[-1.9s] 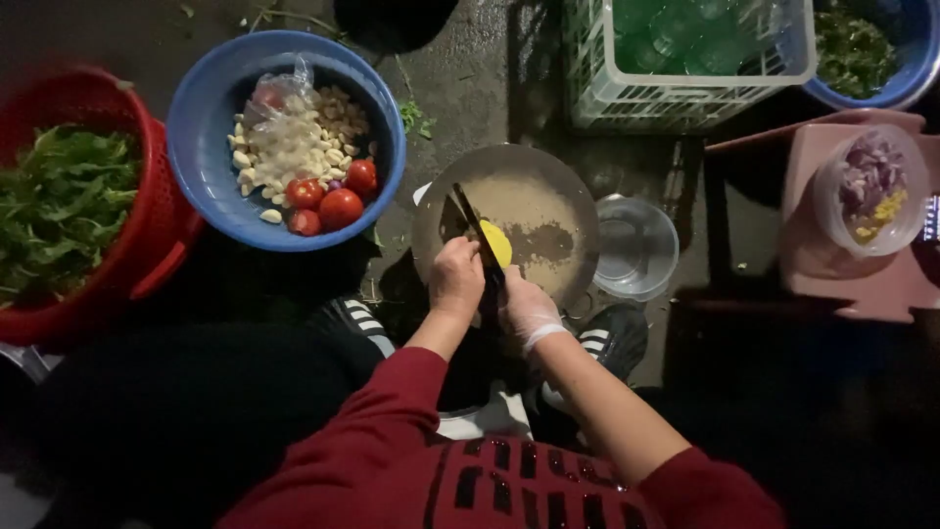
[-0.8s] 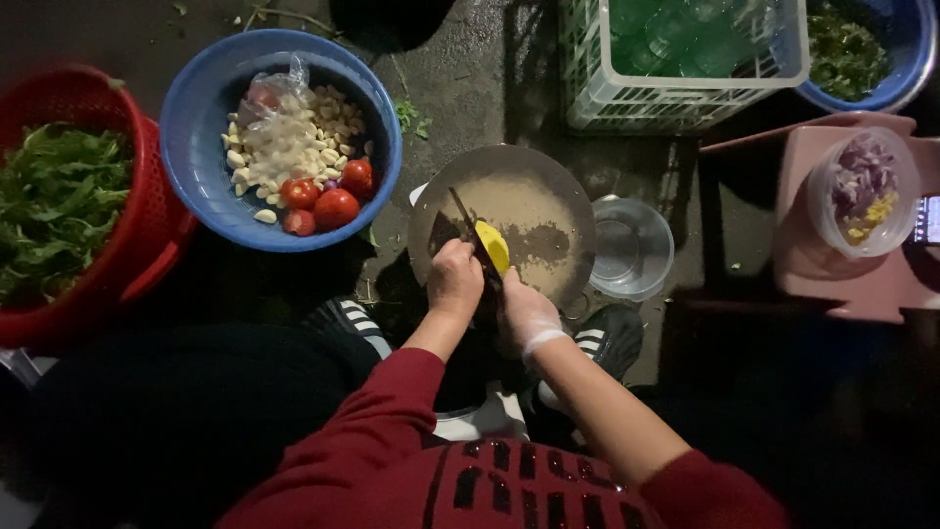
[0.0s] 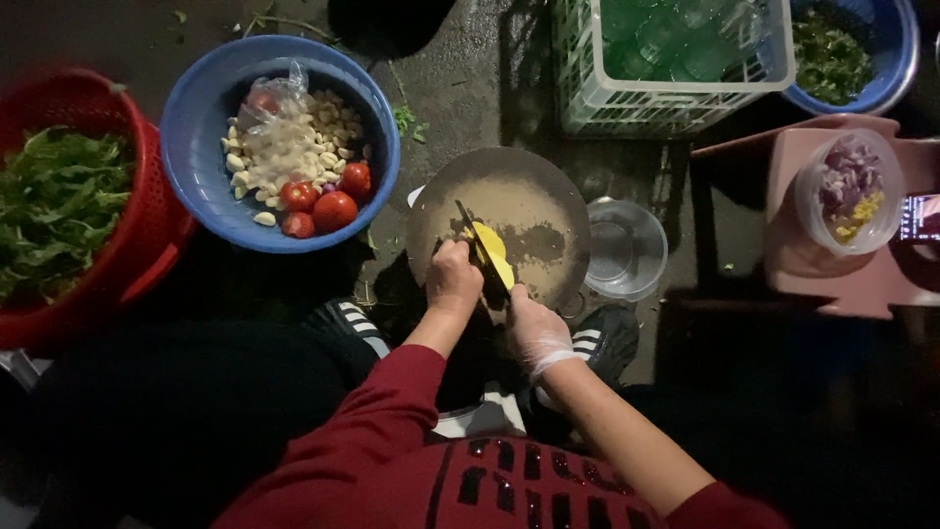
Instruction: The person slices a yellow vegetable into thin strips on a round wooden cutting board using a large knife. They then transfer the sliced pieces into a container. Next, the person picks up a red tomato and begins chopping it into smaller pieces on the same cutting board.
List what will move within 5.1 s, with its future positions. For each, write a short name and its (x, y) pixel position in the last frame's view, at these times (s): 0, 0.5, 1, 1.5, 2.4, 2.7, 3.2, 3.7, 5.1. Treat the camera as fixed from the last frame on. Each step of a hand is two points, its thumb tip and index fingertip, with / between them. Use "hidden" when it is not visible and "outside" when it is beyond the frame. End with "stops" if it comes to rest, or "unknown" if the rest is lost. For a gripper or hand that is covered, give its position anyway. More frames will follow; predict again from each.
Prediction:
large cleaver knife: (482, 248) (476, 242) (468, 233) (472, 232) (472, 245) (468, 239) (462, 229) (471, 235) (471, 236)
left hand: (459, 265)/(462, 267) (461, 264)/(463, 265) (462, 259)/(467, 253) (464, 260)/(467, 257) (459, 265)/(461, 265) (464, 263)/(461, 263) (466, 257)/(469, 254) stops
right hand: (517, 323)/(516, 304) (509, 315)/(509, 302) (499, 309)/(504, 288) (499, 311)/(505, 284) (512, 312)/(509, 299) (508, 307)/(504, 290) (497, 300)/(500, 280) (497, 302)/(503, 287) (492, 313)/(502, 289)

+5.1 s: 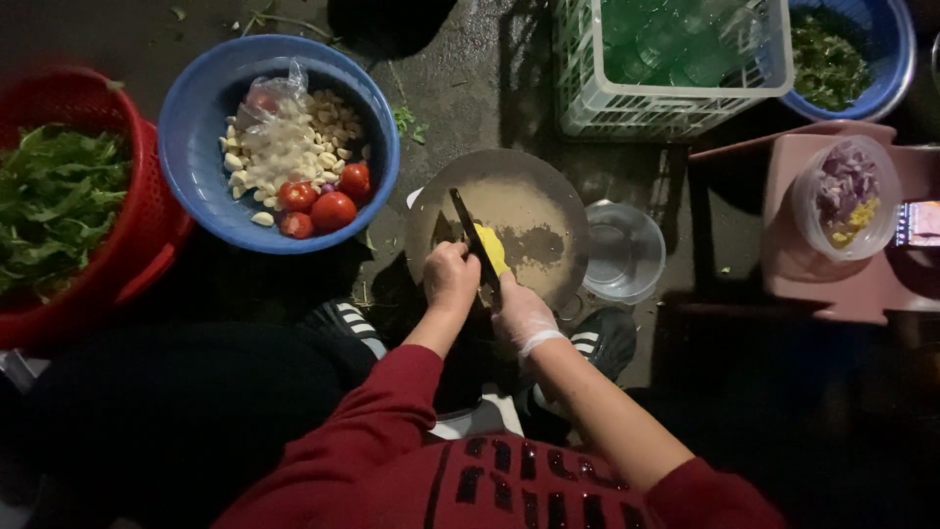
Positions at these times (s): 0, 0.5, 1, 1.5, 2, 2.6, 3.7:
large cleaver knife: (473, 237) (464, 231) (479, 236) (523, 216) stops
left hand: (467, 259)/(467, 255) (466, 258)/(466, 252) (467, 260)/(464, 259) (476, 259)/(462, 229) (481, 260)/(466, 225) (476, 259)/(466, 228) (477, 257)/(459, 225)
right hand: (493, 314)/(503, 290) (483, 309)/(495, 284) (503, 304)/(512, 286) (534, 284)/(552, 263) (497, 284)/(514, 278) (496, 266)/(509, 241) (578, 236)/(572, 221)

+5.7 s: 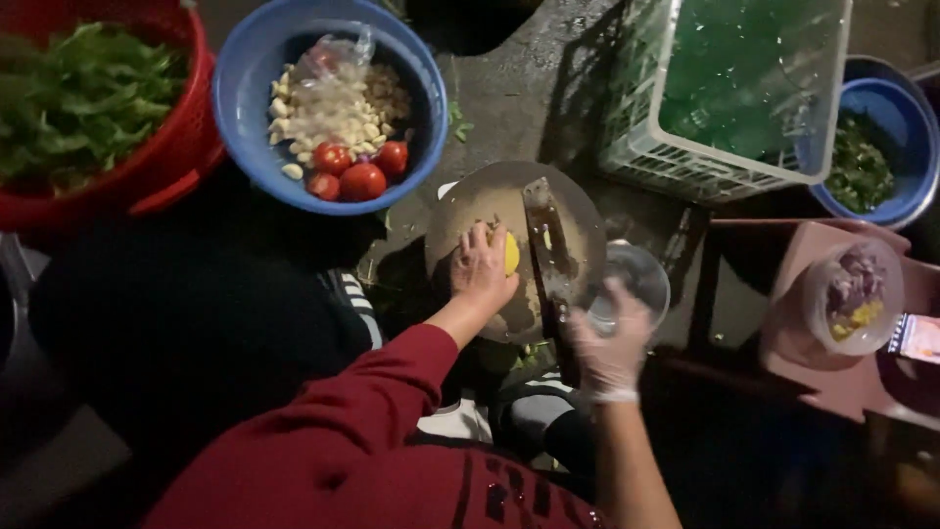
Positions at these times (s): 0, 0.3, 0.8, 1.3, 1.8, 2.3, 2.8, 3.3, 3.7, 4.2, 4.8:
large cleaver knife: (549, 240) (553, 239) (520, 255) (521, 256) (544, 255) (536, 257) (526, 262) (536, 259) stops
left hand: (516, 280)/(500, 230) (506, 281)/(493, 228) (503, 268)/(492, 234) (500, 264)/(502, 245) (518, 278)/(511, 226) (513, 277)/(502, 230) (507, 265)/(506, 239) (509, 274)/(506, 234) stops
right hand: (567, 307)/(609, 271) (557, 339)/(583, 288) (534, 332)/(542, 299) (533, 329)/(540, 300) (541, 334)/(547, 303) (538, 335)/(545, 308) (533, 337)/(541, 304) (539, 334)/(548, 304) stops

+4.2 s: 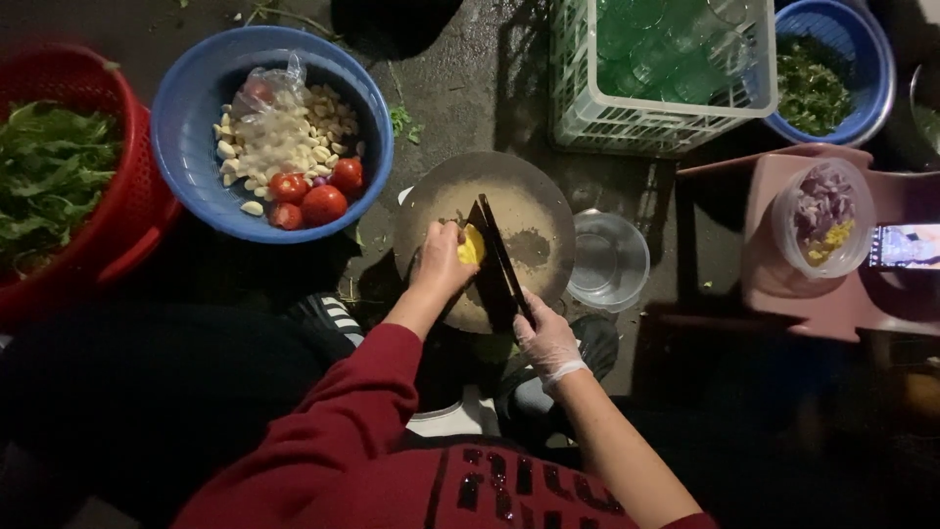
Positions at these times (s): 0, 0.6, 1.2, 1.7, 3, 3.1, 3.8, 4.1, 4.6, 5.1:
small yellow vegetable chunk: hidden hidden (451, 257) hidden (429, 256) stops
left hand: (473, 268)/(458, 239) (475, 267)/(457, 238) (462, 270)/(441, 246) (477, 264)/(462, 237) (481, 264)/(470, 230) (476, 265)/(475, 237) (491, 248)/(473, 247) (476, 260)/(477, 235) (475, 263)/(474, 266) (484, 260)/(476, 268)
right hand: (515, 319)/(517, 291) (514, 319)/(516, 293) (513, 319)/(515, 293) (516, 329)/(518, 298) (522, 330)/(528, 287) (519, 333)/(524, 289) (525, 320)/(543, 273) (527, 326)/(528, 294) (519, 336)/(525, 293) (524, 339)/(530, 293)

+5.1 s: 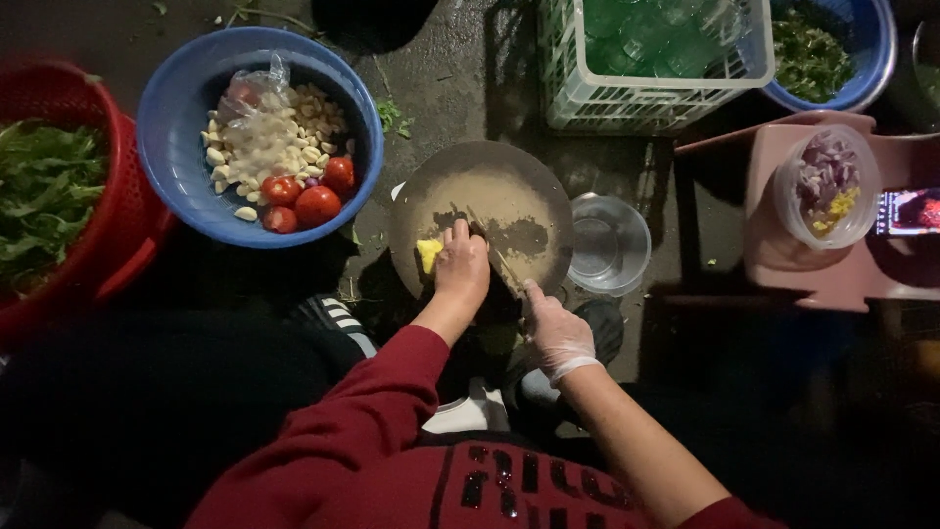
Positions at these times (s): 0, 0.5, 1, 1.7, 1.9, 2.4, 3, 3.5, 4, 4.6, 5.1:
large cleaver knife: (493, 253) (489, 245) (490, 250) (484, 237) (492, 254) (493, 257) (477, 239) stops
right hand: (528, 330)/(531, 282) (522, 320)/(526, 286) (525, 319)/(527, 295) (515, 304)/(519, 286) (525, 318)/(527, 297) (527, 316)/(525, 295) (515, 314)/(516, 294) (513, 306)/(511, 286) (512, 313)/(511, 288) stops

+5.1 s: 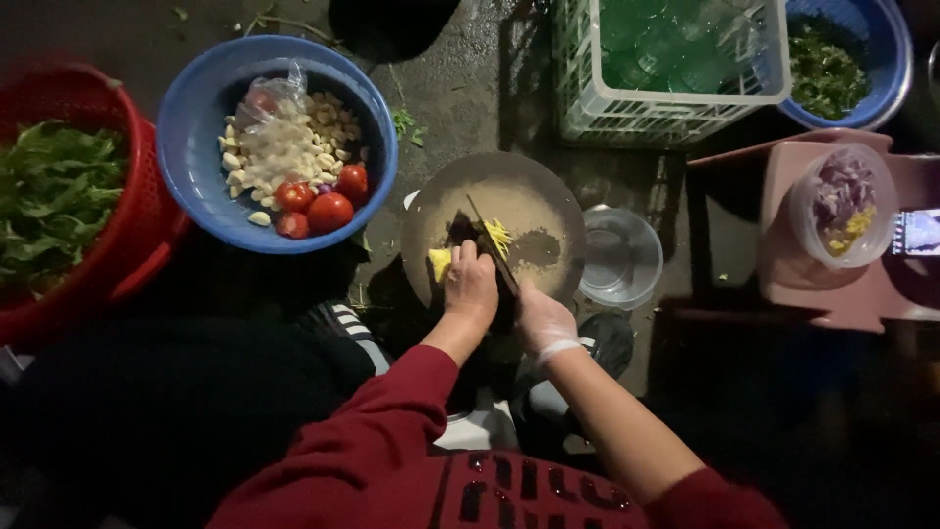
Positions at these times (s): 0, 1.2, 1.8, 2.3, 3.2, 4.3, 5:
large cleaver knife: (492, 242) (481, 237) (479, 232) (479, 236) stops

